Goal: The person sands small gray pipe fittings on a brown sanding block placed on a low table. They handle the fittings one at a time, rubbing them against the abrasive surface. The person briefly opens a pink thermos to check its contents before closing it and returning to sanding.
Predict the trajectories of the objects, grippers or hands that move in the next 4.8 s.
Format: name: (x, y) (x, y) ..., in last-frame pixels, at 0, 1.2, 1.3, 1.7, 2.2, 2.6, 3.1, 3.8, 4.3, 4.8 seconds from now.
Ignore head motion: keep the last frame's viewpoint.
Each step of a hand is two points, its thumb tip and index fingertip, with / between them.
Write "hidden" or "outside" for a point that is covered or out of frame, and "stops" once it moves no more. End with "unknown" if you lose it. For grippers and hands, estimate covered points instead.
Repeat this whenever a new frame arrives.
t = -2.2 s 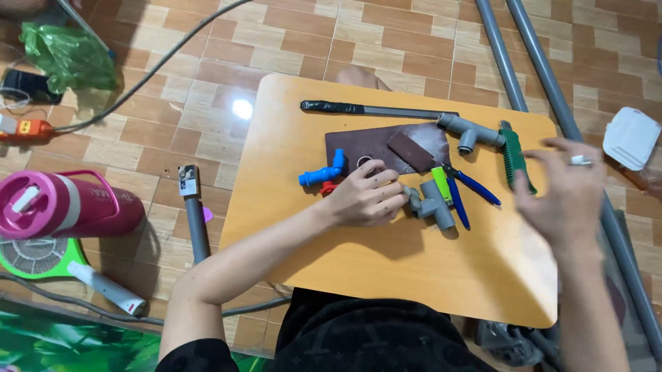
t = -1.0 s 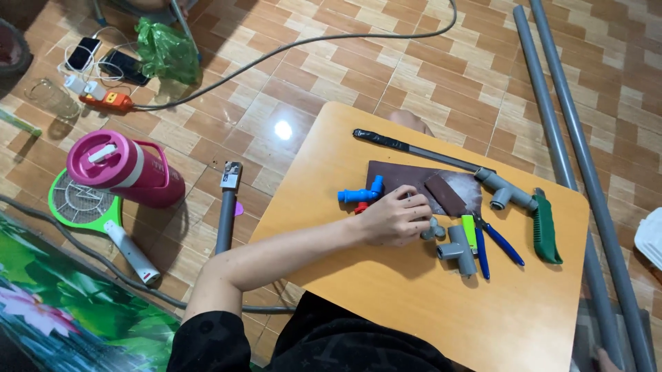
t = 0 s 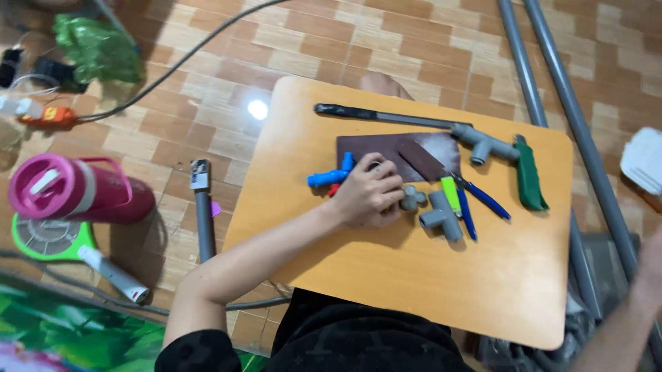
small gray lobed plastic piece: (413, 198) (409, 176) (408, 172) (407, 168) (418, 189) (421, 185) (418, 185) (418, 185) (416, 186) (421, 191)
small folded brown sandpaper: (421, 159) (422, 153) (429, 154) (445, 185) (443, 199) (441, 199) (437, 193) (475, 182) (440, 193) (441, 205)
left hand: (398, 198)/(397, 196) (401, 177)/(406, 170) (396, 170)/(401, 164) (391, 166)/(394, 152) (401, 180)/(413, 174) (416, 194)/(420, 159) (410, 193)/(416, 164) (409, 191)/(414, 162) (408, 192)/(411, 165) (410, 195)/(412, 171)
right hand: (660, 224)/(653, 215) (415, 206)/(428, 168) (426, 198)/(440, 163) (456, 207)/(454, 204) (439, 216)/(430, 215) (440, 221)/(430, 214) (438, 210)/(428, 206) (465, 188)/(461, 184) (430, 210)/(425, 202) (422, 224)/(420, 221)

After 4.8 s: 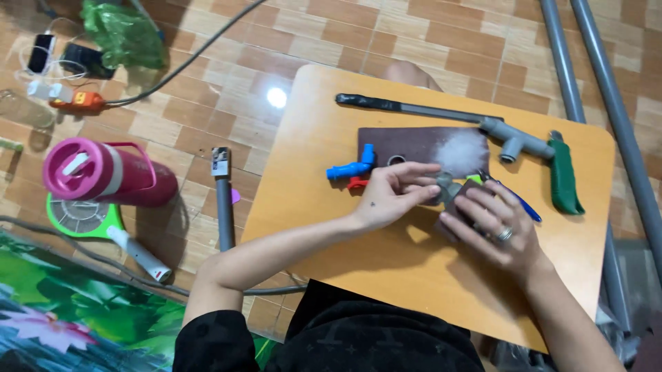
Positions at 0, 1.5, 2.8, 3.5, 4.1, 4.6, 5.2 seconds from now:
small gray lobed plastic piece: (447, 187) (445, 202) (445, 198) (439, 197) (435, 195) (437, 192) (439, 189)
small folded brown sandpaper: (468, 202) (483, 198) (468, 208) (466, 203) (460, 204) (456, 211) (454, 206)
left hand: (435, 191)/(438, 165) (434, 198)/(442, 183) (434, 197)/(441, 180) (438, 225)/(449, 181) (432, 222)/(444, 182) (435, 217)/(443, 180) (434, 205)/(441, 181)
right hand: (448, 221)/(445, 218) (472, 205)/(465, 201) (458, 213)/(456, 210) (448, 229)/(447, 208) (444, 225)/(463, 196) (457, 227)/(467, 212) (461, 220)/(461, 216)

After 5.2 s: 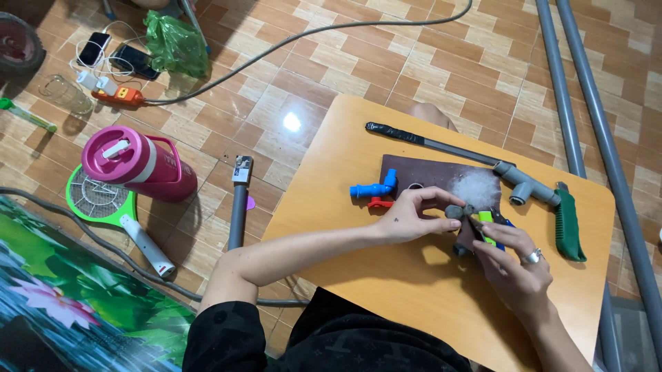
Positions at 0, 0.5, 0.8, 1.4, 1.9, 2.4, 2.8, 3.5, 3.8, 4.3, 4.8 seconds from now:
small gray lobed plastic piece: (459, 214) (459, 218) (454, 217) (452, 218) (451, 214) (455, 207) (469, 216) (471, 222) (469, 222) (478, 230) (462, 216)
small folded brown sandpaper: (471, 232) (465, 245) (464, 245) (461, 244) (467, 240) (489, 231) (488, 235) (497, 238) (486, 242) (553, 228) outside
left hand: (453, 228)/(462, 208) (453, 234)/(459, 213) (451, 233)/(453, 213) (448, 230)/(449, 213) (447, 225)/(446, 212) (460, 219)/(458, 197) (466, 226)/(469, 208) (468, 232)/(474, 213) (465, 230)/(472, 212) (474, 239)/(478, 221) (457, 227)/(462, 210)
right hand: (476, 247)/(477, 242) (453, 259)/(470, 231) (450, 253)/(464, 229) (448, 252)/(462, 226) (464, 247)/(471, 224) (486, 230)/(500, 218) (481, 239)/(483, 231) (486, 235)/(504, 229) (473, 239)/(490, 233) (548, 220)/(577, 215) outside

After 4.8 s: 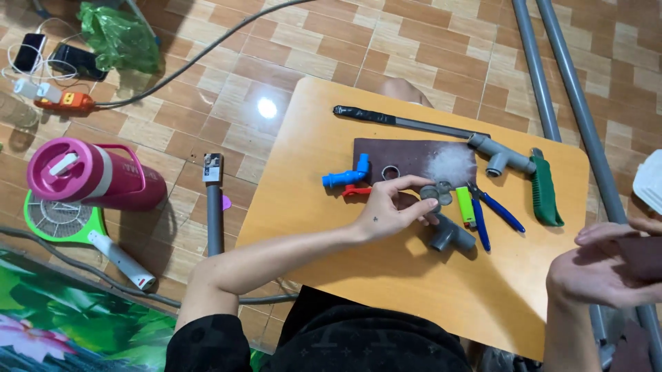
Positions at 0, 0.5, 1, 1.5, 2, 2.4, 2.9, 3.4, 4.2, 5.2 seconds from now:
small gray lobed plastic piece: (435, 195) (433, 193) (435, 195) (437, 197) (436, 197) (439, 199) (427, 190) (435, 201) (432, 202) (439, 215)
small folded brown sandpaper: (641, 256) (633, 246) (594, 263) (625, 280) (617, 278) (557, 251) (494, 254) (514, 244) (495, 246) (474, 257)
left hand: (432, 207)/(436, 190) (431, 203)/(436, 177) (432, 204)/(435, 178) (435, 207)/(439, 180) (435, 207)/(439, 181) (436, 210)/(442, 182) (426, 198)/(428, 173) (431, 212)/(440, 190) (427, 212)/(437, 191) (435, 233)/(445, 205)
right hand: outside/(630, 222) (652, 287)/(633, 216) (628, 298)/(597, 241) outside/(597, 251) (659, 309)/(587, 257) (605, 266)/(525, 232) (525, 257)/(488, 211) (548, 254)/(498, 220) (523, 254)/(481, 222) (490, 262)/(474, 256)

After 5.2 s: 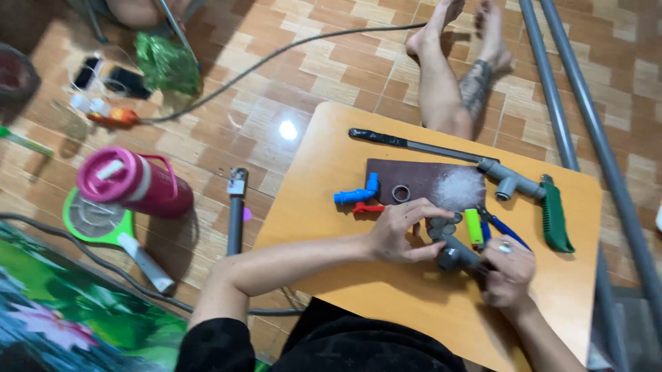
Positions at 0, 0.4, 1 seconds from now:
small folded brown sandpaper: (480, 269) (471, 259) (478, 227)
left hand: (440, 243)/(448, 216) (451, 245)/(454, 219) (444, 226)/(454, 201)
right hand: (494, 272)/(481, 268) (447, 264)/(481, 243) (471, 231)/(489, 215)

